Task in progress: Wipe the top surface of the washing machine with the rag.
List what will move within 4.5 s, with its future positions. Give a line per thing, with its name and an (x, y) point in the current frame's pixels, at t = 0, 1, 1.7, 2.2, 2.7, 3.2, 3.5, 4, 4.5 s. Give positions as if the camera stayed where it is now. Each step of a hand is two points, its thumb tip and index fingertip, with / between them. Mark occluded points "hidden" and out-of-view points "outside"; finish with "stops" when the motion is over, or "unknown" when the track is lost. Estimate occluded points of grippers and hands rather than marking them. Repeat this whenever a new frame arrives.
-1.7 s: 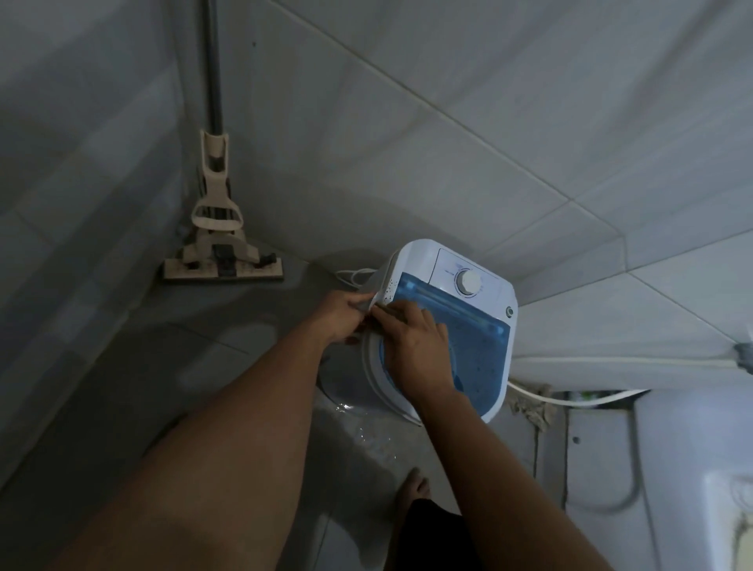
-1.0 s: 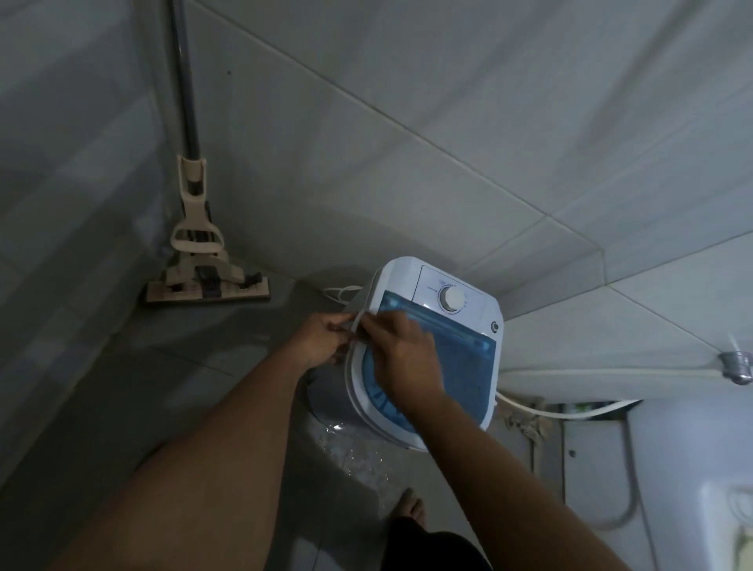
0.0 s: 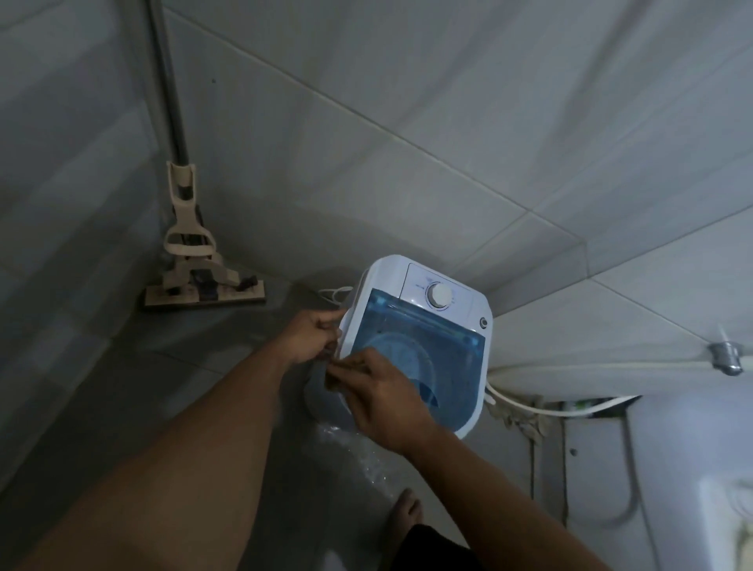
brown rag: (335, 379) (373, 272) (345, 329) (383, 259) (345, 329) (418, 276) (386, 304) (379, 311) (366, 344)
right hand: (344, 387)/(328, 366) (379, 280)/(369, 268) (357, 333)/(336, 317) (390, 268)/(378, 256) (362, 340)/(341, 319) (426, 283)/(422, 263) (391, 314)/(388, 291) (389, 320)/(381, 296) (375, 350)/(362, 328)

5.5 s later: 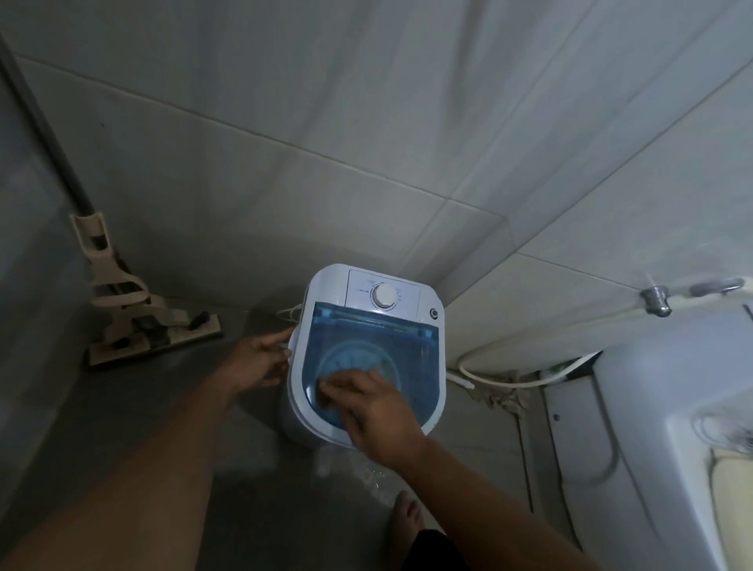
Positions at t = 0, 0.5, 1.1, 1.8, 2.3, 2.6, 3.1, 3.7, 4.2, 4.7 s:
brown rag: (326, 393) (383, 343) (392, 359) (365, 441) (369, 425) (451, 423) (444, 436) (435, 434) (398, 454) (343, 432)
right hand: (340, 405)/(324, 380) (386, 356)/(385, 334) (393, 368)/(396, 347) (374, 456)/(371, 424) (373, 438)/(368, 408) (451, 430)/(462, 407) (453, 425)/(454, 409) (442, 424)/(445, 409) (398, 470)/(402, 432) (349, 456)/(341, 417)

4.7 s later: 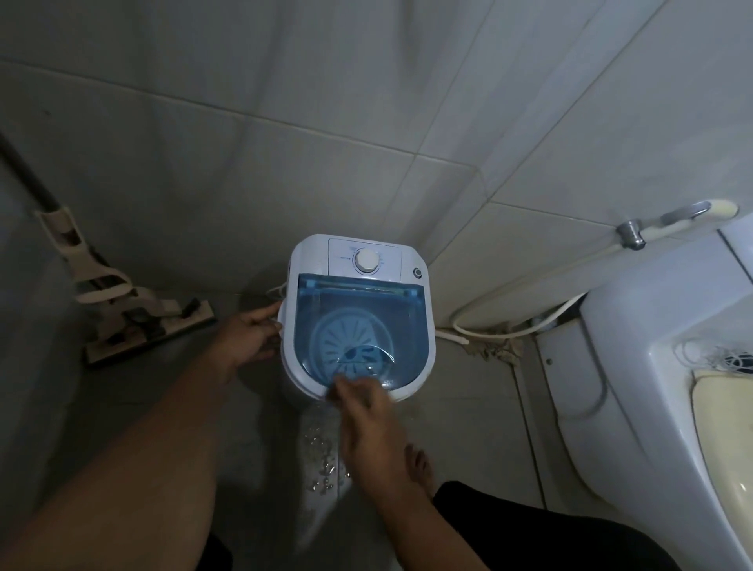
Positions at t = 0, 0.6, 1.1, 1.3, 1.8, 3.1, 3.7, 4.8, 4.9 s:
brown rag: (339, 392) (308, 370) (278, 348) (301, 347) (282, 414) (284, 282) (279, 302) (403, 365) (429, 360)
left hand: (282, 329)/(286, 305) (280, 329)/(286, 304) (279, 329)/(285, 303) (278, 327)/(284, 304) (280, 328)/(284, 304) (279, 326)/(284, 302) (279, 329)/(284, 315) (399, 319)/(402, 331) (403, 321)/(413, 327)
right hand: (347, 413)/(335, 379) (319, 385)/(301, 356) (297, 354)/(275, 337) (312, 352)/(292, 333) (301, 415)/(274, 406) (303, 291)/(284, 271) (298, 306)/(281, 287) (415, 346)/(414, 324) (459, 324)/(445, 312)

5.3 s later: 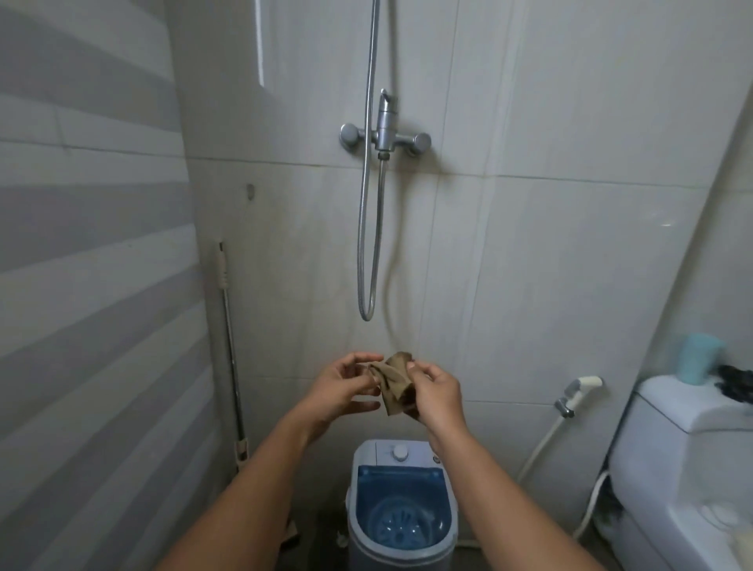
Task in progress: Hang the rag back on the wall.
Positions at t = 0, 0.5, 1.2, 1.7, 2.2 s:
brown rag: (394, 384) (397, 374) (341, 328) (256, 255) (245, 203)
left hand: (379, 379)/(384, 364) (376, 352)/(380, 350) (339, 307)/(337, 305) (241, 224)/(245, 218) (232, 187)/(240, 183)
right hand: (410, 363)/(401, 363) (414, 360)/(406, 355) (361, 302)/(355, 304) (274, 229)/(276, 226) (256, 180)/(254, 178)

